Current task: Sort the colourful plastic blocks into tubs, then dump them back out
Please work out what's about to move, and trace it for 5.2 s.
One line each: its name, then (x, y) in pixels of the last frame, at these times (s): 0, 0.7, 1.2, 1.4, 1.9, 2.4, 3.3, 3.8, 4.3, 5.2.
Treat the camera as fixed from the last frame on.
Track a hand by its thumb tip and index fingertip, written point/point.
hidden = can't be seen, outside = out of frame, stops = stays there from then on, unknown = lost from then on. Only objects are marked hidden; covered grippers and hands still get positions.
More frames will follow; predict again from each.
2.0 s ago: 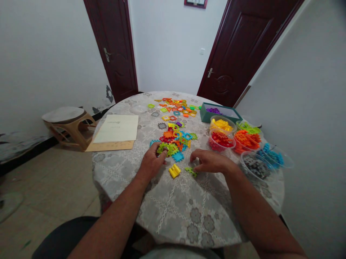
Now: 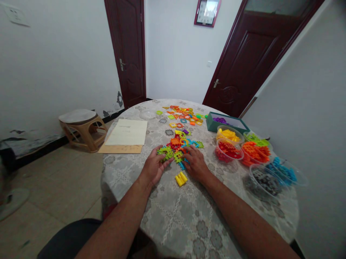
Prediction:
bunch of green blocks: (168, 153) (170, 156) (171, 155) (170, 157) (174, 157) (182, 160) (261, 127) (260, 133) hidden hidden
left hand: (166, 156)/(163, 146) (174, 162)/(172, 149) (172, 159)/(169, 148) (170, 158)/(168, 148) (176, 161)/(173, 148) (181, 166)/(180, 153) (179, 157)/(175, 156) (177, 158)/(174, 158) (177, 159)/(175, 159) (176, 160)/(177, 159)
right hand: (184, 161)/(182, 158) (177, 166)/(174, 164) (193, 154)/(191, 152) (196, 151)/(194, 147) (175, 168)/(173, 157) (178, 165)/(176, 156) (254, 126)/(257, 127) unknown

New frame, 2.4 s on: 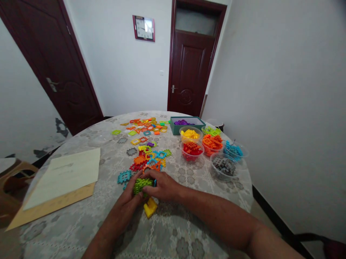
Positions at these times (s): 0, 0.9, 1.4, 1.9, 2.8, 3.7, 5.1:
bunch of green blocks: (143, 185) (207, 123) (208, 129) hidden hidden hidden hidden
green lattice blocks: (167, 153) (167, 153) (167, 153) (167, 153) hidden (136, 179) (124, 188)
left hand: (146, 191)/(143, 175) (143, 182)/(140, 181) (142, 183)/(141, 183) (142, 184)/(142, 183) (141, 185)/(143, 183) (127, 182)/(134, 175) (114, 183)/(117, 181)
right hand: (144, 190)/(140, 181) (206, 123)/(208, 123) unknown

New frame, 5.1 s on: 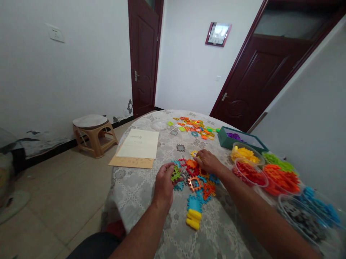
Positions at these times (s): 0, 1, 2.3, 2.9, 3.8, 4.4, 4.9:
grey square blocks: (181, 147) (181, 147) (181, 147) (182, 149) (184, 151) (189, 147) (304, 207)
right hand: (195, 158)/(196, 158) (193, 142)/(191, 138) (188, 143)/(183, 139) (173, 137)/(172, 135) (185, 156)/(182, 149) (189, 153)/(187, 147) (297, 210)/(290, 192)

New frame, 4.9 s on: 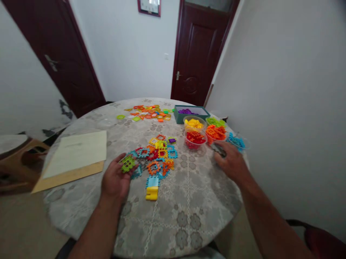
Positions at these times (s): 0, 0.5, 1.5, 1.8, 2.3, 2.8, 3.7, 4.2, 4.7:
chunky yellow block: (152, 194) (152, 194) (155, 176) (166, 161) (168, 159) (194, 121) hidden hidden hidden
green lattice blocks: (128, 163) (129, 164) (127, 161) (129, 161) (130, 159) (137, 161) (170, 147) (220, 119) hidden
left hand: (124, 164)/(124, 157) (131, 168)/(125, 155) (131, 166)/(126, 157) (132, 164)/(127, 156) (134, 162)/(131, 158) (138, 162)/(135, 160) (138, 162)/(138, 163) (132, 161)/(131, 162) (129, 162)/(128, 161)
right hand: (215, 153)/(212, 144) (224, 158)/(221, 149) (159, 185)/(152, 170) (167, 168)/(162, 158) (169, 161)/(167, 156) (198, 122)/(194, 119) (176, 146)/(173, 144) (224, 118)/(222, 118) unknown

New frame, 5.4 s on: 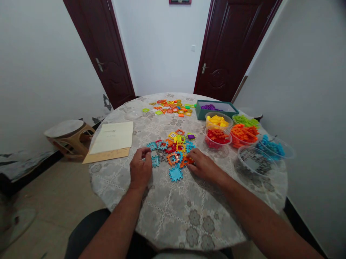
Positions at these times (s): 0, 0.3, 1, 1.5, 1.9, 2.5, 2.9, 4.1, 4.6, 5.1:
bunch of orange blocks: (178, 160) (181, 157) (183, 154) (182, 156) (188, 149) (195, 144) (193, 145) (212, 135) (243, 131) (243, 131)
left hand: (149, 153)/(150, 150) (171, 162)/(172, 154) (179, 160)/(179, 145) (179, 157)/(178, 149) (170, 151)/(172, 145) (172, 146)/(171, 141) (168, 139)/(168, 134) (185, 151)/(182, 144) (183, 153)/(182, 147) (180, 151)/(181, 147)
right hand: (190, 165)/(186, 160) (189, 160)/(187, 154) (183, 161)/(183, 155) (185, 161)/(186, 155) (192, 150)/(193, 151) (198, 146)/(199, 147) (196, 146)/(197, 147) (214, 136)/(214, 129) (248, 123)/(253, 124) (256, 125)/(255, 122)

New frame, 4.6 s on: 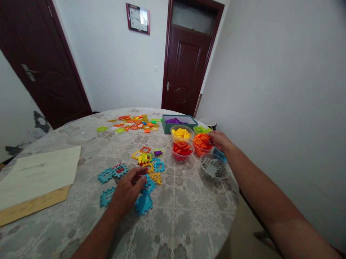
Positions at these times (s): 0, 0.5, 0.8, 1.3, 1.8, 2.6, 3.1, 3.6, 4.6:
bunch of flat yellow blocks: (150, 167) (150, 167) (150, 167) (148, 168) (140, 170) (135, 173) (142, 174) (130, 167) (124, 170)
yellow triangular block: (156, 178) (156, 178) (156, 178) hidden hidden (155, 177) (147, 176) hidden hidden
left hand: (148, 177)/(147, 170) (144, 176)/(146, 170) (128, 171)/(130, 166) (129, 171)/(133, 167) (141, 172)/(142, 168) (132, 169)/(132, 165) (142, 173)/(142, 166) (128, 174)/(125, 164) (123, 173)/(119, 163)
right hand: (205, 135)/(208, 135) (210, 135)/(210, 133) (183, 155)/(180, 153) (151, 175)/(149, 172) (145, 181)/(139, 177) (162, 179)/(162, 179) (155, 180)/(154, 180) (149, 167)/(142, 156) (139, 167)/(134, 158)

